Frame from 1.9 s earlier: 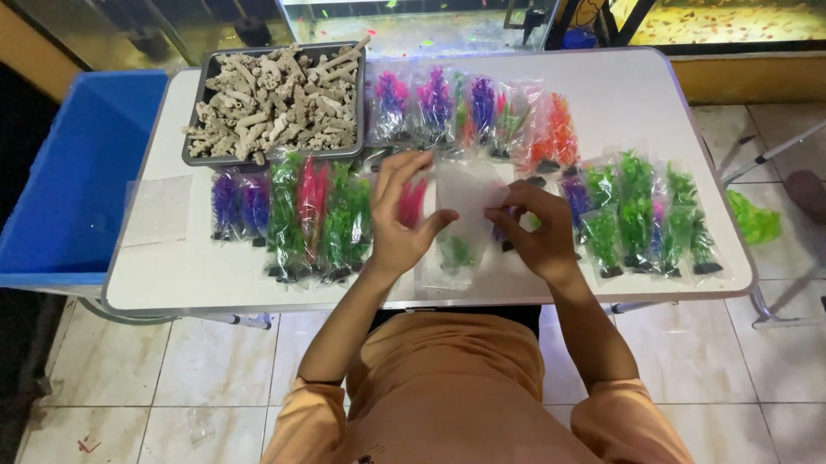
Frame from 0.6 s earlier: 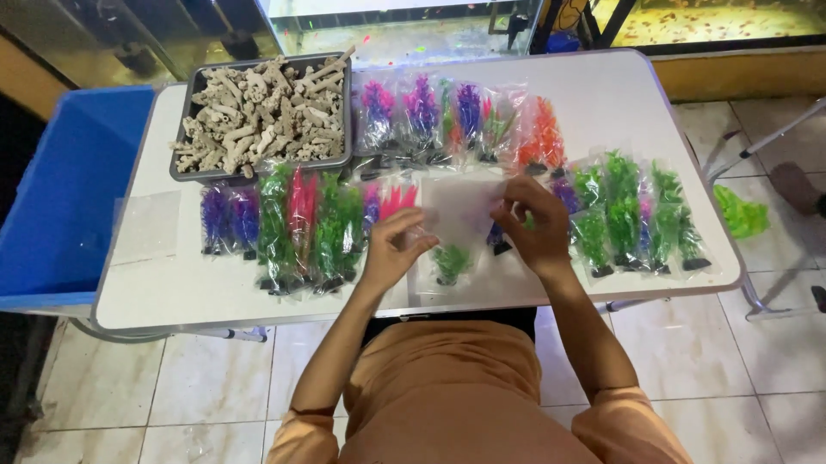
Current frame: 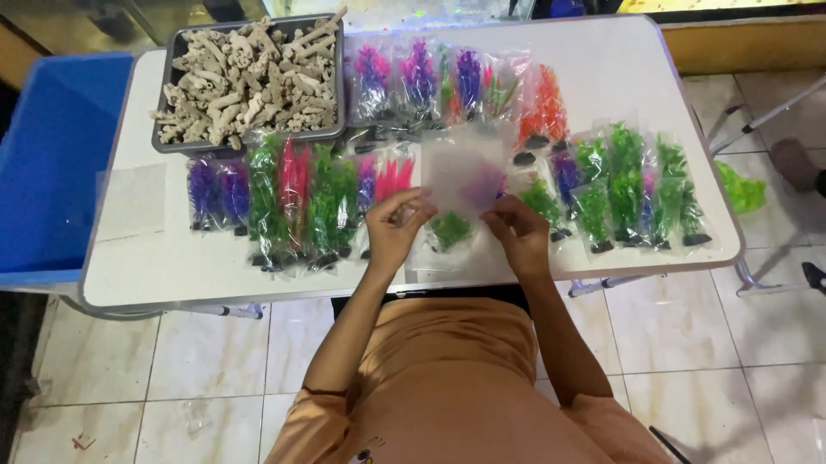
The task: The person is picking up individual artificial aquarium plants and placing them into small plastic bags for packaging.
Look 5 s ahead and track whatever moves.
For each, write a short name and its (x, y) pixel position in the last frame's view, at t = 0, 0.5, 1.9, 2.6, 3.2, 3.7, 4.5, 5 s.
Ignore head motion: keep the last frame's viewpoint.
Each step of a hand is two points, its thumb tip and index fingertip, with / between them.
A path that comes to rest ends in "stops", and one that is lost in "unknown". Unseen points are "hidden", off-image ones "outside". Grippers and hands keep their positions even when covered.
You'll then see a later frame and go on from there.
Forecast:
green plastic plant in clear bag: (454, 210) (457, 208) (451, 224) (463, 217) (467, 235) (462, 232) (450, 231) (449, 237)
left hand: (439, 206)/(430, 192) (440, 216)/(427, 196) (445, 208)/(437, 192) (442, 243)/(427, 189) (438, 253)/(466, 217) (435, 272)/(444, 196) (441, 280)/(438, 208) (440, 281)/(434, 206)
right hand: (486, 213)/(486, 210) (485, 215)/(487, 217) (459, 231)/(474, 200) (490, 196)/(519, 160) (492, 198)/(484, 170) (484, 221)/(509, 178) (448, 263)/(462, 188) (446, 268)/(461, 190)

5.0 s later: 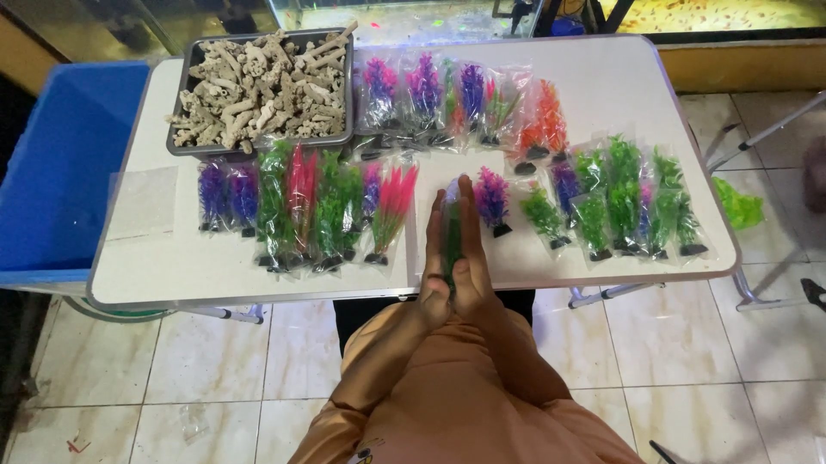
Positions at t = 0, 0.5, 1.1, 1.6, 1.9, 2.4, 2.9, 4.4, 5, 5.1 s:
green plastic plant in clear bag: (450, 236) (447, 235) (429, 227) (426, 226) (435, 230) (477, 99) stops
small clear plastic bag: hidden hidden hidden hidden hidden hidden (447, 247) (407, 268) (431, 258) (438, 265)
left hand: (441, 278)/(437, 207) (436, 279)/(430, 206) (416, 265)/(415, 211) (390, 225)/(421, 202) (403, 232)/(426, 209) (421, 225)/(424, 195) (447, 245)/(445, 222) (378, 247)/(386, 246) (404, 285)/(374, 250) (434, 313)/(433, 273)
right hand: (447, 264)/(463, 190) (449, 263)/(455, 192) (441, 256)/(434, 185) (457, 218)/(496, 165) (445, 194)/(460, 204) (488, 65)/(487, 66) (457, 184)/(458, 164) (442, 304)/(448, 273) (470, 267)/(468, 256) (469, 256)/(468, 238)

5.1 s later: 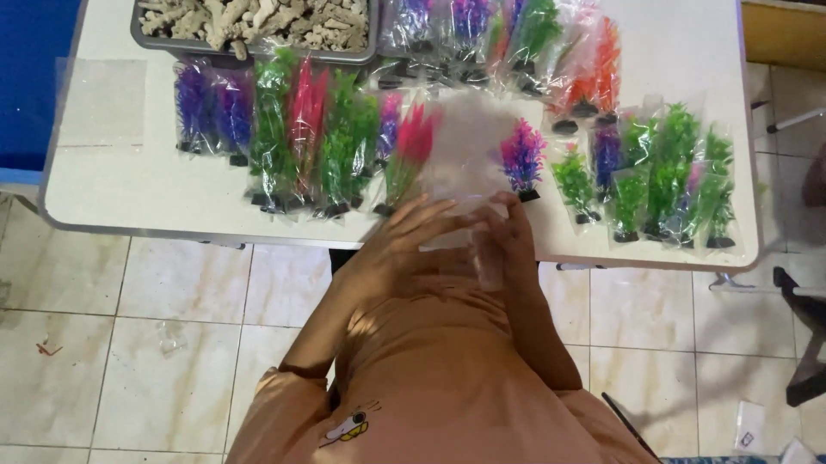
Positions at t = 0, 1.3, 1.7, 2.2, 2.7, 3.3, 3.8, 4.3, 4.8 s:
pink and purple plastic plant: (521, 157) (556, 194) (564, 220) (555, 235) (536, 239) (500, 199) (481, 205) (462, 215) (473, 224)
small clear plastic bag: (462, 228) (442, 233) (446, 238) (441, 238) (440, 237) (451, 236) (457, 242) (458, 234) (469, 212)
left hand: (453, 281)/(458, 238) (463, 207)/(450, 199) (472, 212)/(466, 203) (468, 212)/(457, 206) (465, 211)/(453, 193) (480, 227)/(473, 201) (480, 227)/(472, 199) (477, 216)/(465, 191) (485, 213)/(469, 167)
right hand: (495, 221)/(497, 200) (526, 193)/(554, 174) (523, 223)/(569, 202) (535, 232)/(555, 209) (546, 245)/(533, 213) (477, 218)/(492, 180) (479, 229)/(493, 181) (481, 232)/(482, 200) (502, 195)/(493, 192)

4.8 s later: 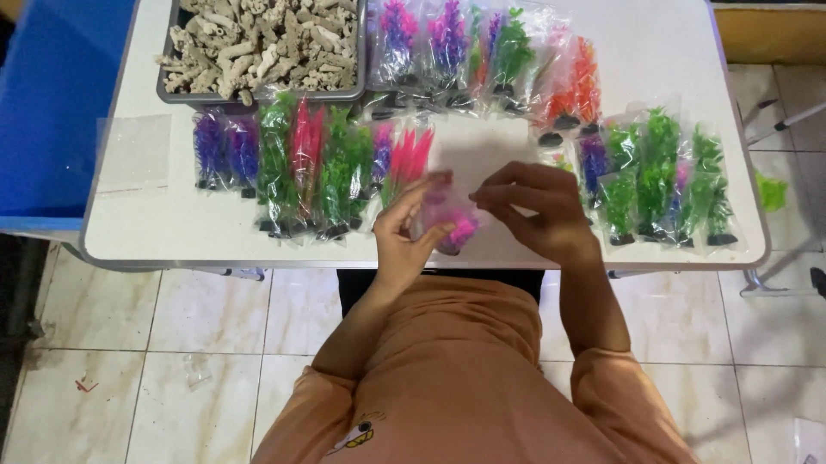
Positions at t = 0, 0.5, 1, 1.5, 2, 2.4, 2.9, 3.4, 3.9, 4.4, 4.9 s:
pink and purple plastic plant: (454, 231) (525, 171) (469, 215) (449, 198) (449, 200) (449, 199) (456, 201) (454, 203) (462, 197) (487, 185) (505, 207)
small clear plastic bag: (448, 219) (554, 120) (500, 162) (466, 164) (466, 167) (466, 167) (466, 165) (457, 194) (460, 195) (487, 184) (502, 208)
left hand: (463, 219)/(447, 179) (455, 204)/(440, 160) (465, 177)/(464, 171) (432, 173)/(432, 166) (433, 184)/(428, 177) (434, 180)/(430, 173) (432, 179)/(419, 159) (432, 184)/(431, 177) (461, 227)/(444, 161) (477, 219)/(469, 178) (504, 287)/(500, 185)
right hand: (477, 201)/(466, 199) (609, 70)/(615, 75) (539, 129)/(596, 52) (484, 181)/(487, 173) (489, 177)/(492, 176) (488, 176)/(492, 174) (498, 170)/(497, 172) (489, 177)/(482, 172) (474, 197)/(478, 178) (470, 206)/(535, 157) (533, 192)/(509, 163)

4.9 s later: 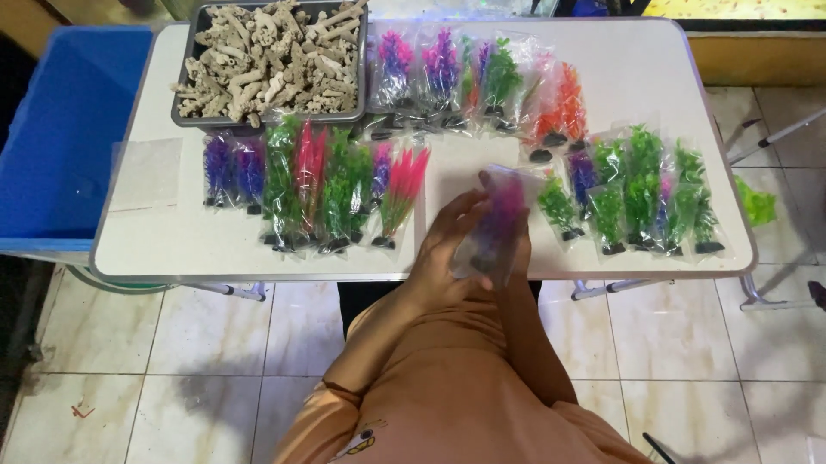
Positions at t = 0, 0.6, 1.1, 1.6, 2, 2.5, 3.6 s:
pink and purple plastic plant: (497, 222) (501, 233) (493, 231) (489, 226) (469, 223) (466, 225) (481, 140)
small clear plastic bag: (494, 223) (501, 228) (493, 226) (489, 221) (469, 223) (468, 228) (480, 140)
left hand: (497, 294)/(490, 199) (497, 307)/(511, 227) (486, 312)/(500, 237) (482, 307)/(502, 234) (468, 247)/(436, 186) (453, 240)/(439, 183) (473, 163)/(465, 142)
right hand: (524, 208)/(501, 182) (531, 259)/(535, 202) (515, 258)/(515, 203) (502, 239)/(513, 189) (492, 230)/(513, 183) (486, 232)/(493, 200) (761, 234)/outside

